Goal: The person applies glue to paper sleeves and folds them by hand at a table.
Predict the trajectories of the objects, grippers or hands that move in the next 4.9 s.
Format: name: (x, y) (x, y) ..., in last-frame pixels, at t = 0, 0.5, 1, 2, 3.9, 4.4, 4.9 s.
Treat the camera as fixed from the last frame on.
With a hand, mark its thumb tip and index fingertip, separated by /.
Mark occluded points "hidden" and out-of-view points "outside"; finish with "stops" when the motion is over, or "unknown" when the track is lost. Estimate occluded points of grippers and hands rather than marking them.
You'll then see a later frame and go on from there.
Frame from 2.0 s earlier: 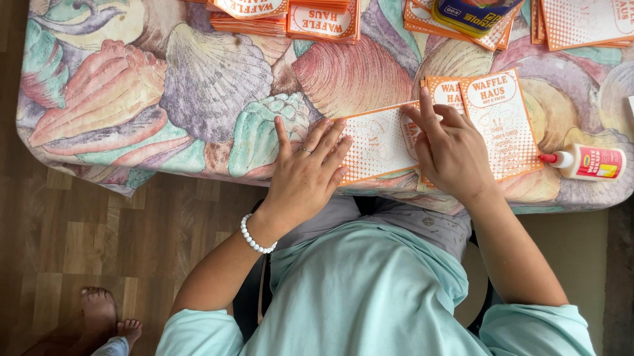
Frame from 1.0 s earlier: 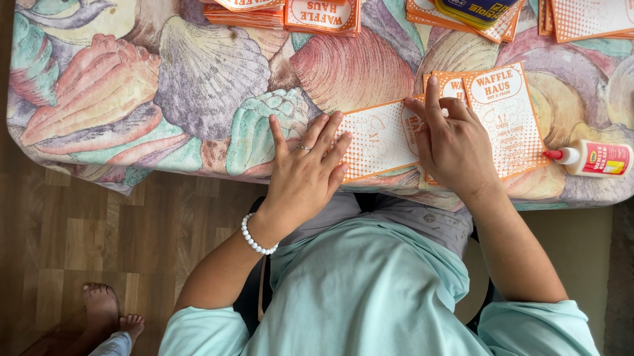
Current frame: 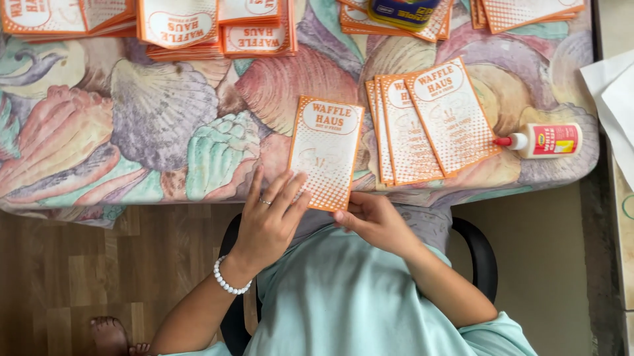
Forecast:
orange and white Waffle Haus paper sleeve: (325, 153) (536, 80) (542, 82) stops
orange and white Waffle Haus paper sleeve: (454, 116) (454, 116) (436, 112) (421, 102) (432, 109) stops
white glue bottle with red cap: (547, 140) (547, 140) (547, 140) (547, 140) hidden (446, 157) (450, 160)
left hand: (315, 211)/(311, 194) (427, 218)/(433, 194) (425, 164)/(426, 168) (372, 140)/(352, 103) (379, 206)/(381, 169) (374, 204)/(380, 171) (373, 205)/(384, 169)
right hand: (335, 213)/(333, 207) (506, 126)/(531, 107) (543, 86)/(605, 48) (463, 150)/(452, 154) unknown

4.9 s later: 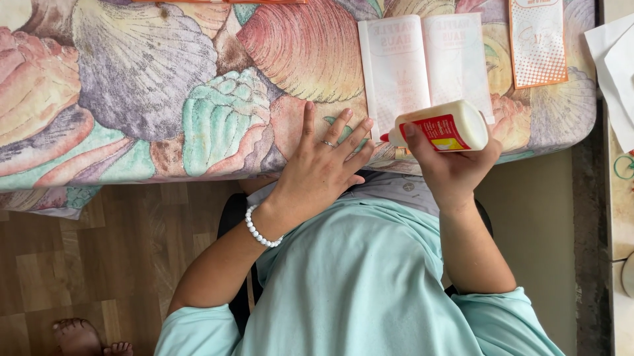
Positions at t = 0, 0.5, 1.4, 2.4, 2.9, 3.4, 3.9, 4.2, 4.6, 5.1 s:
white glue bottle with red cap: (441, 130) (455, 121) (434, 122) (523, 114) (557, 113) (572, 124) (505, 116) (539, 116) (579, 118) (438, 110)
left hand: (361, 179)/(374, 141) (362, 180)/(376, 142) (358, 174)/(374, 140) (358, 173)/(373, 141) (359, 169)/(372, 141) (359, 168)/(373, 143) (359, 163)/(371, 142) (358, 161)/(373, 142) (349, 155)/(370, 141) (337, 162)/(378, 144)
right hand: (406, 123)/(430, 136) (430, 112)/(439, 128) (414, 113)/(422, 127) (510, 98)/(517, 108) (548, 96)/(566, 104) (564, 104)/(579, 113) (492, 101)/(502, 110) (526, 99)/(544, 103) (576, 99)/(578, 110) (413, 104)/(420, 111)

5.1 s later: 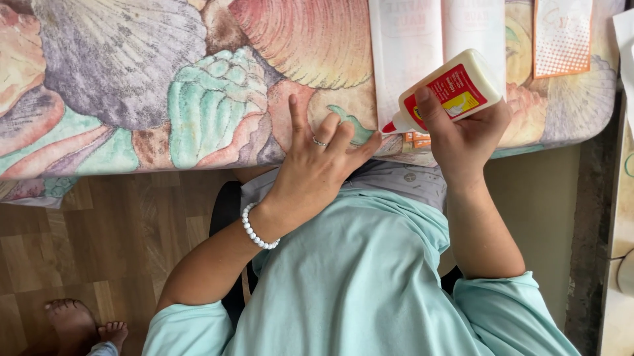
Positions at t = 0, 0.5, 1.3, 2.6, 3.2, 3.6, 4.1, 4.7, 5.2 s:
orange and white Waffle Haus paper sleeve: (439, 49) (439, 49) (439, 49) (439, 49) (352, 96) (365, 110) (350, 127) (343, 44) (341, 75)
white glue bottle with red cap: (448, 95) (438, 72) (428, 40) (590, 140) (584, 167) stops
left hand: (335, 149)/(380, 131) (341, 165)/(376, 148) (346, 191)/(379, 172) (371, 202)/(343, 194) (365, 236)/(352, 235) (258, 185)/(254, 183) (223, 157)/(219, 150) (235, 136)/(234, 128) (313, 66)/(299, 17)
right hand: (421, 87)/(428, 96) (416, 69)/(432, 83) (414, 36)/(431, 48) (581, 132)/(608, 130) (343, 76)/(345, 29) (365, 94)/(360, 39) (371, 91)/(374, 19) (427, 33)/(422, 19) (419, 78)/(405, 75)

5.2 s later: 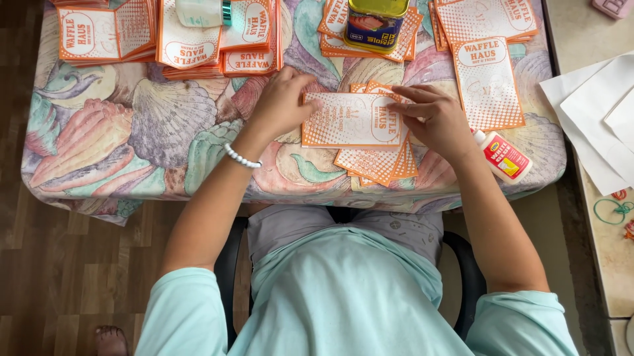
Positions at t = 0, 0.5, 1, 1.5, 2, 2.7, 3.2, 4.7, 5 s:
orange and white Waffle Haus paper sleeve: (355, 120) (339, 129) (395, 157) (402, 176) (400, 176) (392, 133) (395, 129) (388, 131) (387, 131)
left hand: (322, 106)/(315, 78) (330, 118)/(329, 97) (352, 138)/(347, 131) (364, 151)/(364, 148) (358, 123)/(362, 128) (350, 139)/(356, 116) (367, 160)/(372, 129) (364, 167)/(372, 140) (359, 172)/(358, 167)
right hand: (398, 109)/(387, 108) (349, 121)/(350, 73) (423, 172)/(442, 127) (428, 152)/(439, 139) (426, 111)/(429, 107) (387, 153)/(386, 155) (410, 153)/(402, 154) (424, 147)/(415, 148) (399, 155)/(393, 158)

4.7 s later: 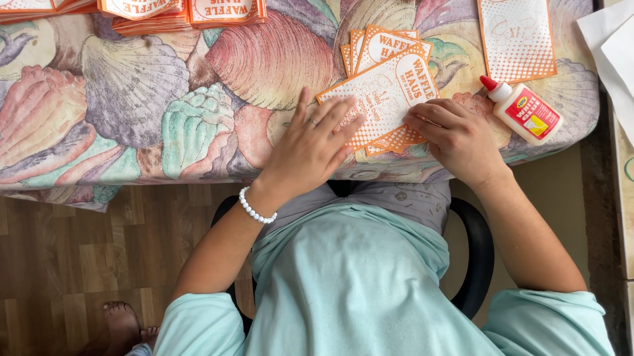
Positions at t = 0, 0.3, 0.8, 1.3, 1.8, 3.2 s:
orange and white Waffle Haus paper sleeve: (380, 101) (378, 100) (376, 102) (379, 106) (375, 113) (399, 163)
left hand: (354, 149)/(362, 117) (349, 156)/(348, 149) (354, 150)/(341, 146) (348, 150)/(358, 112) (347, 156)/(358, 116) (357, 164)/(359, 157)
right hand: (422, 122)/(411, 123) (394, 135)/(387, 137) (423, 123)/(412, 124) (400, 126)/(398, 114) (388, 97)/(375, 71) (443, 146)/(446, 142)

